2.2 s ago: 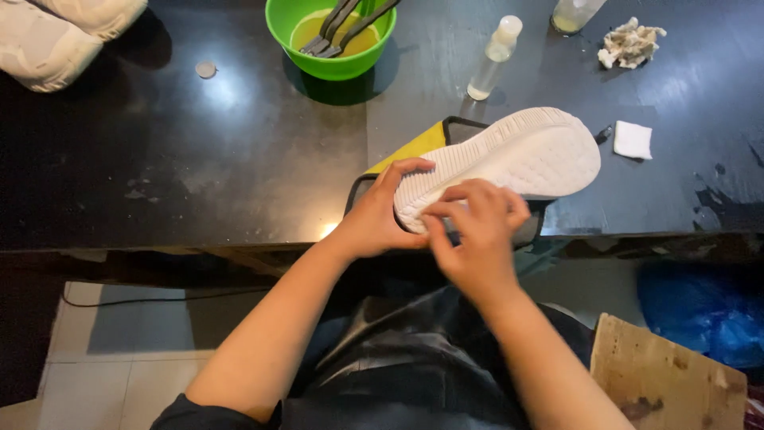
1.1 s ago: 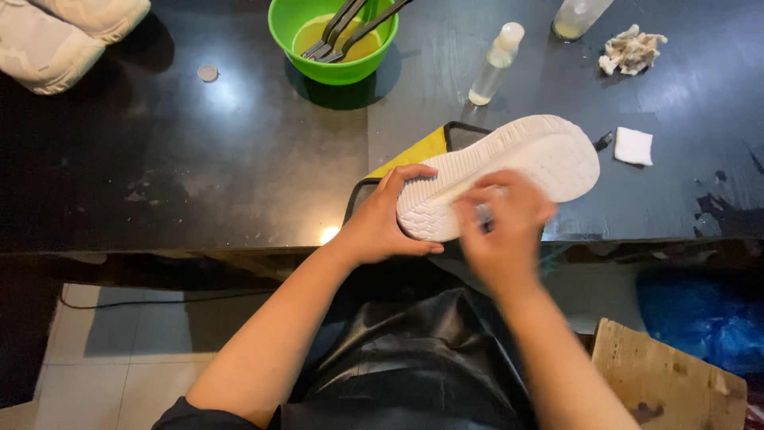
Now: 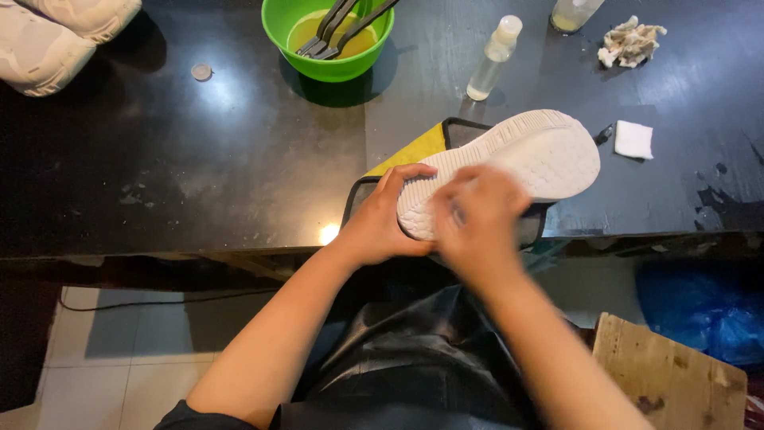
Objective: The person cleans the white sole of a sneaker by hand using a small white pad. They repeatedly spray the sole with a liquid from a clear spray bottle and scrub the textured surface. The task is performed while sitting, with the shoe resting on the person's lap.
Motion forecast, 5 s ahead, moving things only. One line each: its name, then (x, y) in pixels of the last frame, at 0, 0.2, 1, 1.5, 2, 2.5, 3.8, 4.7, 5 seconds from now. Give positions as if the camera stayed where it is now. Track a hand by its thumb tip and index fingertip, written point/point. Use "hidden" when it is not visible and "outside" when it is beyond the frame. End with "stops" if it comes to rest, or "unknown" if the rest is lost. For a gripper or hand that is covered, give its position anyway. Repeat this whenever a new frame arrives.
tiny white cleaning wad: hidden (445, 199) (440, 225) (437, 241) (402, 226) (409, 223) (490, 201) (406, 228) (447, 172)
left hand: (440, 254)/(431, 171) (438, 252)/(432, 169) (429, 254)/(432, 171) (430, 252)/(433, 174) (433, 252)/(432, 174) (433, 252)/(430, 174) (435, 251)/(433, 172) (434, 254)/(427, 153) (437, 255)/(422, 150)
right hand: (443, 198)/(443, 205) (455, 200)/(457, 203) (431, 239)/(431, 236) (440, 238)/(444, 238) (406, 229)/(412, 228) (412, 224)/(417, 224) (496, 201)/(502, 201) (418, 231)/(417, 231) (455, 169)/(457, 169)

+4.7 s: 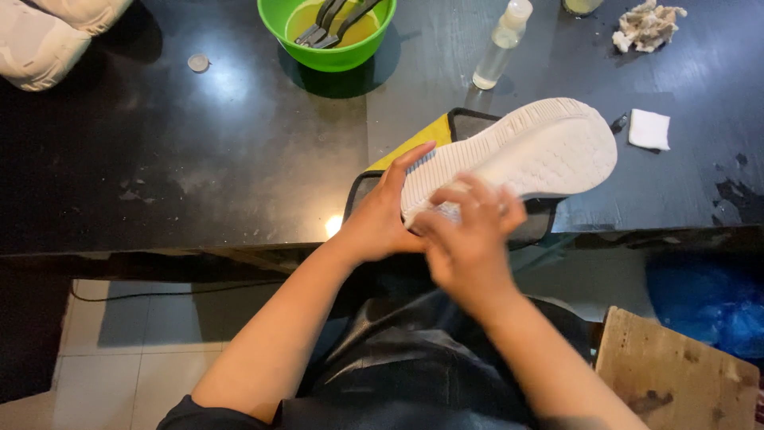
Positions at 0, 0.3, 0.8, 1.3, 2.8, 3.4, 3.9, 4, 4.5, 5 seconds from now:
tiny white cleaning wad: (408, 223) (451, 165) (402, 206) (443, 178) (399, 207) (430, 230) (434, 231) (407, 216) (399, 215) (400, 217)
left hand: (437, 250)/(431, 145) (440, 251)/(425, 142) (436, 243)/(426, 144) (438, 250)/(426, 146) (430, 230)/(434, 147) (436, 237)/(432, 147) (431, 237)/(434, 146) (428, 233)/(432, 148) (432, 233)/(433, 148) (434, 236)/(432, 148)
right hand: (421, 226)/(419, 227) (459, 161)/(462, 162) (407, 202)/(409, 204) (447, 173)/(452, 176) (410, 209)/(409, 206) (442, 231)/(439, 229) (444, 232)/(443, 231) (418, 219)/(417, 216) (415, 216)/(408, 216) (419, 220)/(410, 219)

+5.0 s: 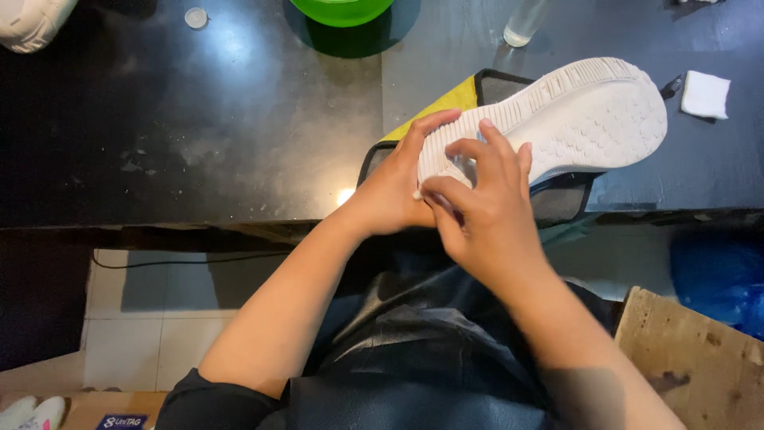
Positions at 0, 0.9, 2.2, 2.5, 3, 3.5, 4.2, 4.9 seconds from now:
tiny white cleaning wad: (418, 195) (416, 195) (422, 190) (446, 192) (439, 170) (435, 172) (463, 190) (478, 198)
left hand: (455, 215)/(457, 117) (450, 213)/(455, 116) (456, 213)/(458, 115) (454, 213)/(457, 116) (447, 200)/(454, 98) (445, 205)/(450, 102) (453, 215)/(452, 109) (456, 213)/(453, 105)
right hand: (439, 198)/(429, 197) (430, 196)/(428, 197) (439, 193)/(434, 198) (458, 197)/(455, 195) (456, 168)/(449, 165) (451, 173)/(444, 166) (473, 186)/(468, 184) (487, 193)/(486, 200)

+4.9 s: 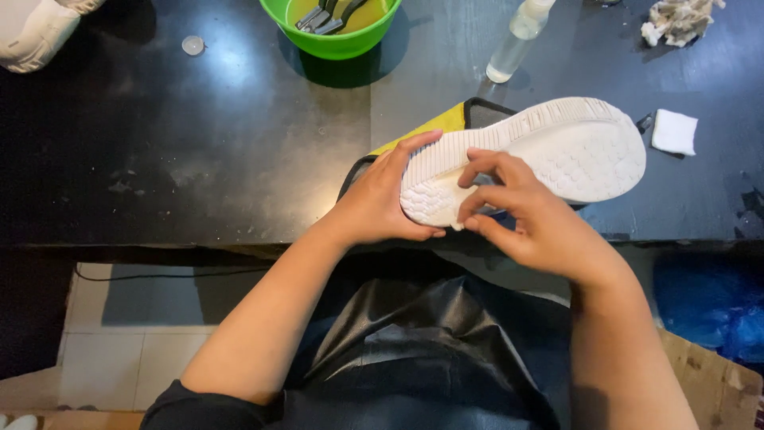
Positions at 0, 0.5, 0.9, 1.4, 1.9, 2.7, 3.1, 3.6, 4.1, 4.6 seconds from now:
tiny white cleaning wad: (458, 226) (459, 217) (452, 217) (457, 218) (452, 220) (443, 223) (447, 218) (432, 210) (456, 192) (495, 172)
right hand: (468, 221)/(466, 228) (470, 222)/(465, 214) (463, 219)/(458, 212) (471, 219)/(467, 212) (504, 206)/(503, 204) (448, 216)/(450, 217) (458, 205)/(457, 209) (438, 208)/(443, 213) (464, 191)/(467, 197) (506, 171)/(508, 178)

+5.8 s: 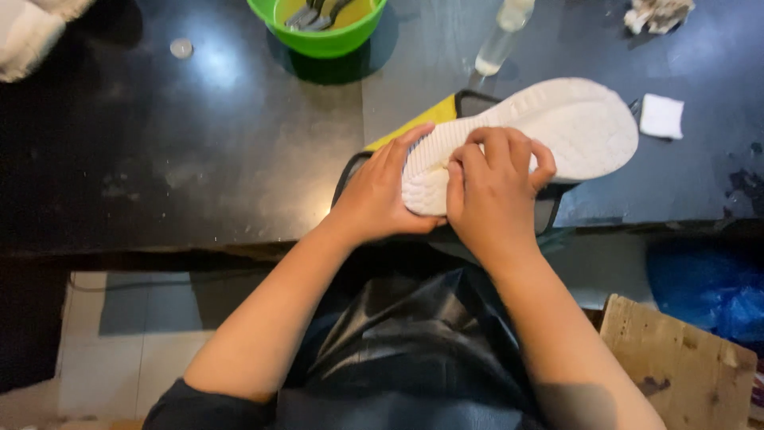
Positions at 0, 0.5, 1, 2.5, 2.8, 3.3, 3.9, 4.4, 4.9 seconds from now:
tiny white cleaning wad: (446, 165) hidden hidden hidden hidden hidden hidden (419, 198) (427, 185)
right hand: (456, 165)/(461, 170) (508, 145)/(508, 147) (479, 150)/(481, 152) (510, 140)/(513, 140) (441, 171)/(441, 172) (445, 166)/(449, 166) (408, 184)/(412, 184) (421, 194)/(430, 193) (432, 183)/(440, 182)

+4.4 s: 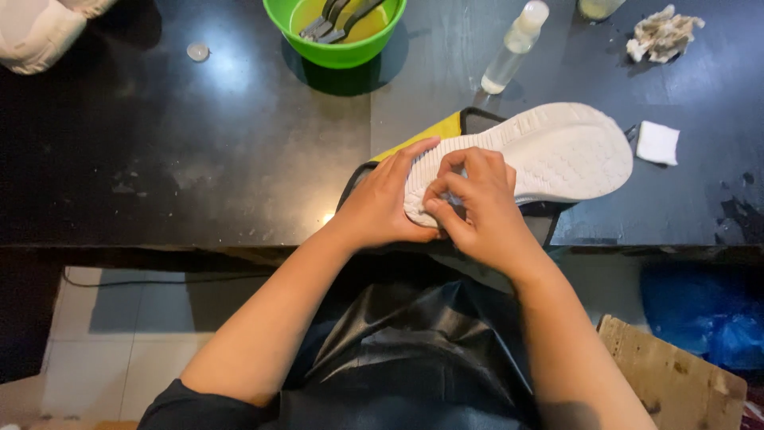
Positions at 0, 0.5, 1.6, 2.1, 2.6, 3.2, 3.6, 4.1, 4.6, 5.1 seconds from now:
tiny white cleaning wad: (423, 209) (431, 196) (415, 190) (410, 195) (416, 196) (412, 206) (407, 204) (405, 202) (406, 208) hidden
right hand: (424, 205)/(433, 205) (436, 195)/(443, 194) (422, 188)/(423, 186) (418, 201)/(421, 197) (422, 196)/(424, 193) (417, 207)/(420, 203) (413, 209)/(412, 201) (408, 205)/(411, 200) (411, 212)/(412, 206) (429, 206)/(434, 202)

